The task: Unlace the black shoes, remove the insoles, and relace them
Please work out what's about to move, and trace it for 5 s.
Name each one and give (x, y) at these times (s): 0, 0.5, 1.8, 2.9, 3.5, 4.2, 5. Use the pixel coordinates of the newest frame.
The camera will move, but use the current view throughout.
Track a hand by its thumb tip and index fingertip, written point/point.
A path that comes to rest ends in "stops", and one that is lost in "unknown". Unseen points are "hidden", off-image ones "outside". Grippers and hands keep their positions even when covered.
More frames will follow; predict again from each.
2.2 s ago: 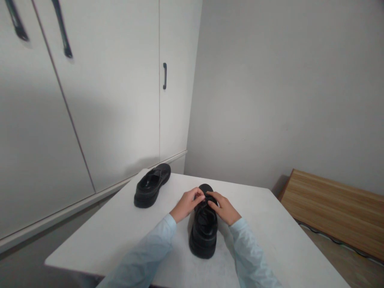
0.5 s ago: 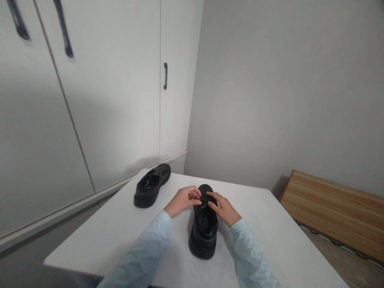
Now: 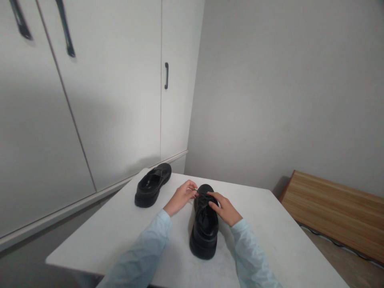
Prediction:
black shoelace: (202, 198) (201, 198) (208, 201) (213, 204) stops
left hand: (198, 192)/(196, 189) (198, 189)/(196, 186) (200, 193)/(201, 194) (206, 212)/(208, 192) stops
right hand: (209, 202)/(206, 193) (210, 202)/(206, 193) (217, 198)/(214, 197) (214, 197)/(215, 200) (215, 194)/(217, 193) (216, 194)/(219, 192) (217, 201)/(214, 198)

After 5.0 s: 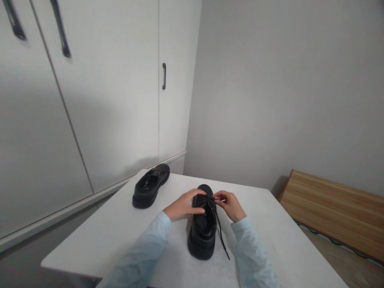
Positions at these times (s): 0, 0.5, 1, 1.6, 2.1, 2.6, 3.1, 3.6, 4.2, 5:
left hand: (204, 212)/(207, 194) (204, 212)/(207, 194) (204, 212)/(207, 194) (204, 213)/(207, 194) (204, 212)/(207, 195) (204, 213)/(207, 194) (204, 212)/(207, 195) (202, 198)/(202, 197) stops
right hand: (215, 202)/(212, 198) (215, 203)/(215, 204) (219, 199)/(219, 201) (223, 191)/(224, 193) (228, 186)/(229, 187) (229, 185)/(229, 186) (224, 195)/(219, 186) (204, 209)/(206, 190) stops

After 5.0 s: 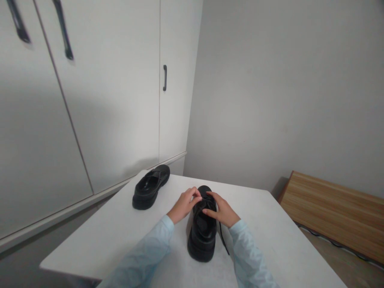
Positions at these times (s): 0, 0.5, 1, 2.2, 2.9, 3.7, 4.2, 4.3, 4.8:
black shoelace: (208, 202) (207, 202) (207, 202) (207, 202) (206, 202) (206, 201) (203, 199) (201, 199) (199, 197)
left hand: (201, 197)/(200, 200) (201, 200)/(201, 195) (201, 200)/(200, 200) (201, 196)/(200, 198) (201, 198)/(199, 200) (200, 201)/(199, 199) (195, 199)/(194, 199) (194, 199)/(193, 199) (190, 195)/(190, 195)

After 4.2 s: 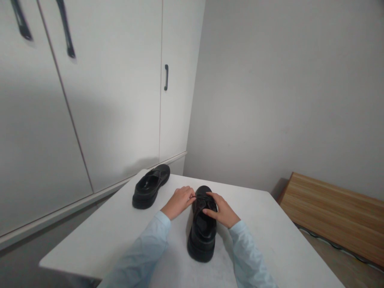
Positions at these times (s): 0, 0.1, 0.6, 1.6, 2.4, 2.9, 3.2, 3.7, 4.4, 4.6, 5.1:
black shoelace: (202, 199) (201, 198) (198, 197) (200, 197) (199, 198) (198, 198) (197, 198) (196, 196) (193, 194) (193, 194) (197, 202)
left hand: (195, 199)/(194, 199) (193, 199)/(192, 199) (189, 195)/(190, 195) (197, 190)/(194, 190) (199, 200)/(197, 201) (195, 199)/(193, 199) (194, 198)/(192, 199) (188, 194)/(188, 195) (179, 187)/(182, 184) (173, 190)/(180, 183) (188, 188)/(195, 186)

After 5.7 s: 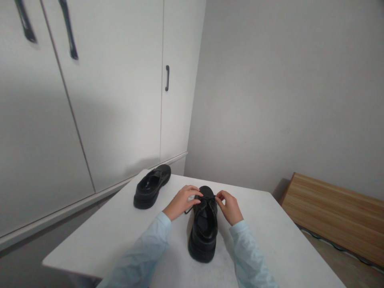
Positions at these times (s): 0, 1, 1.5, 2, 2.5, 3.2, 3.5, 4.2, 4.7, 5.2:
black shoelace: (206, 199) (208, 200) (210, 200) (210, 200) (213, 200) (214, 200) (213, 200) (214, 199) (218, 198) (220, 198)
left hand: (200, 201)/(203, 197) (204, 212)/(206, 194) stops
right hand: (217, 197)/(216, 200) (216, 198)/(216, 201) (216, 196)/(216, 199) (215, 196)/(217, 200) (218, 194)/(219, 196) (217, 196)/(217, 196) (216, 200)/(216, 199) (218, 201)/(219, 203) (221, 193)/(224, 195) (228, 189)/(232, 191)

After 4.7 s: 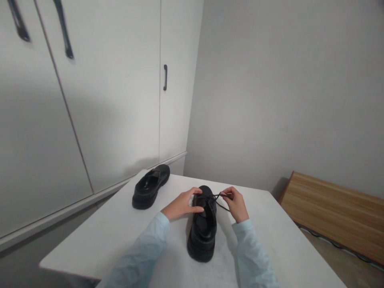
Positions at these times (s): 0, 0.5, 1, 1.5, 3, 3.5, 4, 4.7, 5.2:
black shoelace: (217, 198) (219, 197) (220, 196) (217, 196) (216, 200) (208, 198) stops
left hand: (203, 211)/(203, 193) (203, 211)/(203, 193) (203, 211)/(203, 193) (203, 211)/(203, 193) (203, 211)/(203, 193) (197, 195)/(197, 193) stops
right hand: (220, 193)/(223, 194) (228, 188)/(231, 190) (227, 188)/(231, 190) (222, 191)/(224, 193) (227, 197)/(222, 185) (205, 207)/(209, 190) unknown

